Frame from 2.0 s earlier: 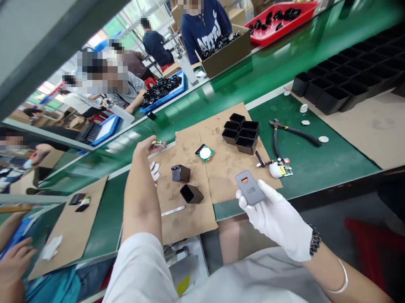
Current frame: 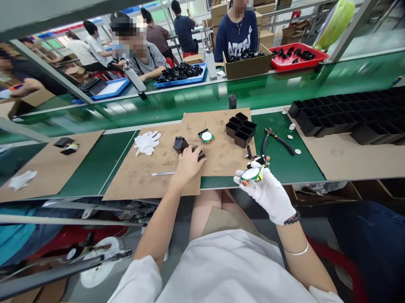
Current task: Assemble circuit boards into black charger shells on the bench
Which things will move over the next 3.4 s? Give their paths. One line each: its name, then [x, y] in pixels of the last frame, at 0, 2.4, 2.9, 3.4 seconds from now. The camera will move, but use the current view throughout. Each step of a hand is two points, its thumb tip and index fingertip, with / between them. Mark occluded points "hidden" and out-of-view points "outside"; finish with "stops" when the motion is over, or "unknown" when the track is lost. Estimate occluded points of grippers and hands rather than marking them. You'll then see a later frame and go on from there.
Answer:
black charger shell: [199, 155] [190, 209] [203, 205] [206, 200]
circuit board with plug cover: [251, 175] hidden hidden [222, 202]
left hand: [204, 158]/[204, 147] [211, 214]/[219, 183] [214, 213]/[217, 183] [221, 215]/[224, 183]

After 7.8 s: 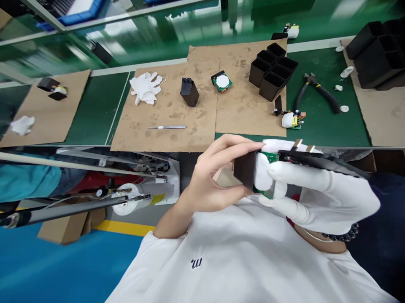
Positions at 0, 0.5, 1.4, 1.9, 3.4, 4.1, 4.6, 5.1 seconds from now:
black charger shell: [245, 170] [243, 162] [251, 119] [251, 119] [261, 113] [264, 124] [264, 128] [267, 132]
circuit board with plug cover: hidden [256, 164] [254, 119] hidden hidden hidden hidden hidden
circuit board with plug cover: [290, 32] [290, 32] [290, 32] [290, 32] hidden outside [245, 107] hidden
left hand: [264, 187]/[270, 147] [258, 180]/[260, 140] [261, 132]/[252, 111] [258, 131]/[253, 110] [224, 37]/[209, 35] outside [250, 127]/[254, 107] [264, 129]/[265, 130]

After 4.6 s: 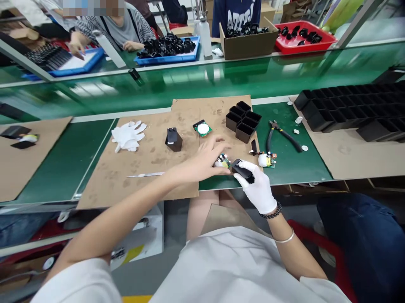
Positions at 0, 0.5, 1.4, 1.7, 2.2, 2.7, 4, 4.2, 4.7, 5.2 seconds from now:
left hand: [230, 171]/[232, 152] [242, 175]/[243, 175] [235, 171]/[235, 164] [235, 172]/[234, 165] [236, 174]/[233, 168] [233, 176]/[234, 171] [233, 180]/[243, 178] [233, 180]/[244, 177] [234, 180]/[244, 178] [243, 174]/[241, 165]
right hand: [236, 174]/[236, 162] [233, 177]/[240, 151] [236, 176]/[236, 160] [234, 176]/[234, 165] [241, 176]/[244, 165] [236, 176]/[237, 163] [242, 178]/[236, 161] [241, 177]/[234, 162] [243, 174]/[238, 163] [243, 178]/[246, 153]

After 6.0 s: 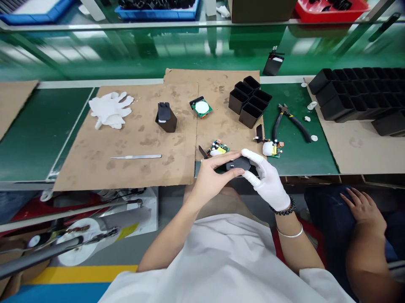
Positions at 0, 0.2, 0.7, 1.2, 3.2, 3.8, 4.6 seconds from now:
black charger shell: [238, 164] [234, 166] [226, 166] [236, 143] hidden [235, 26] [235, 26]
circuit board with plug cover: [218, 149] [218, 149] [218, 149] [218, 149] [218, 149] [218, 149] [224, 133]
black charger shell: [251, 114] [251, 114] [251, 114] [251, 114] [251, 114] [227, 114] [196, 114]
left hand: [246, 169]/[243, 154] [246, 168]/[243, 153] [237, 169]/[243, 150] [208, 170]/[208, 154] [181, 155]/[186, 153] [181, 158]/[188, 155] [213, 120]/[219, 116]
right hand: [240, 172]/[240, 152] [240, 172]/[235, 159] [239, 175]/[233, 166] [244, 151]/[245, 147] [242, 51]/[245, 40] [203, 119]/[203, 99] [226, 138]/[222, 127]

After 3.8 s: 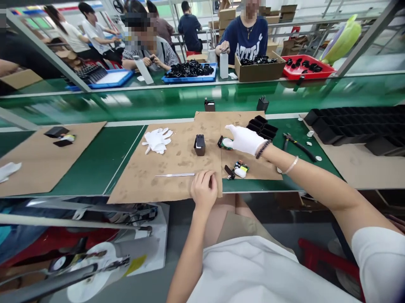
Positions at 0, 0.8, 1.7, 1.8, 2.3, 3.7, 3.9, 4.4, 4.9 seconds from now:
circuit board with plug cover: [240, 170] [246, 155] [307, 189] [308, 190] [300, 189] [288, 205] [285, 205] [282, 204] [281, 201]
black charger shell: [245, 142] [222, 142] [248, 164] [248, 163] [260, 183] [257, 197] stops
left hand: [212, 175]/[216, 173] [237, 146]/[241, 143] [260, 172]/[252, 155] [261, 175]/[252, 150] [273, 198]/[277, 170] [271, 210]/[289, 183] [272, 209]/[288, 184] [271, 208]/[284, 184] [268, 206]/[281, 183]
right hand: [228, 146]/[227, 132] [248, 159]/[243, 151] [325, 190]/[308, 180] [325, 190]/[309, 181] [292, 204]/[310, 192] [281, 222]/[296, 219] [278, 224]/[293, 219] [275, 222]/[278, 217] [274, 213]/[280, 209]

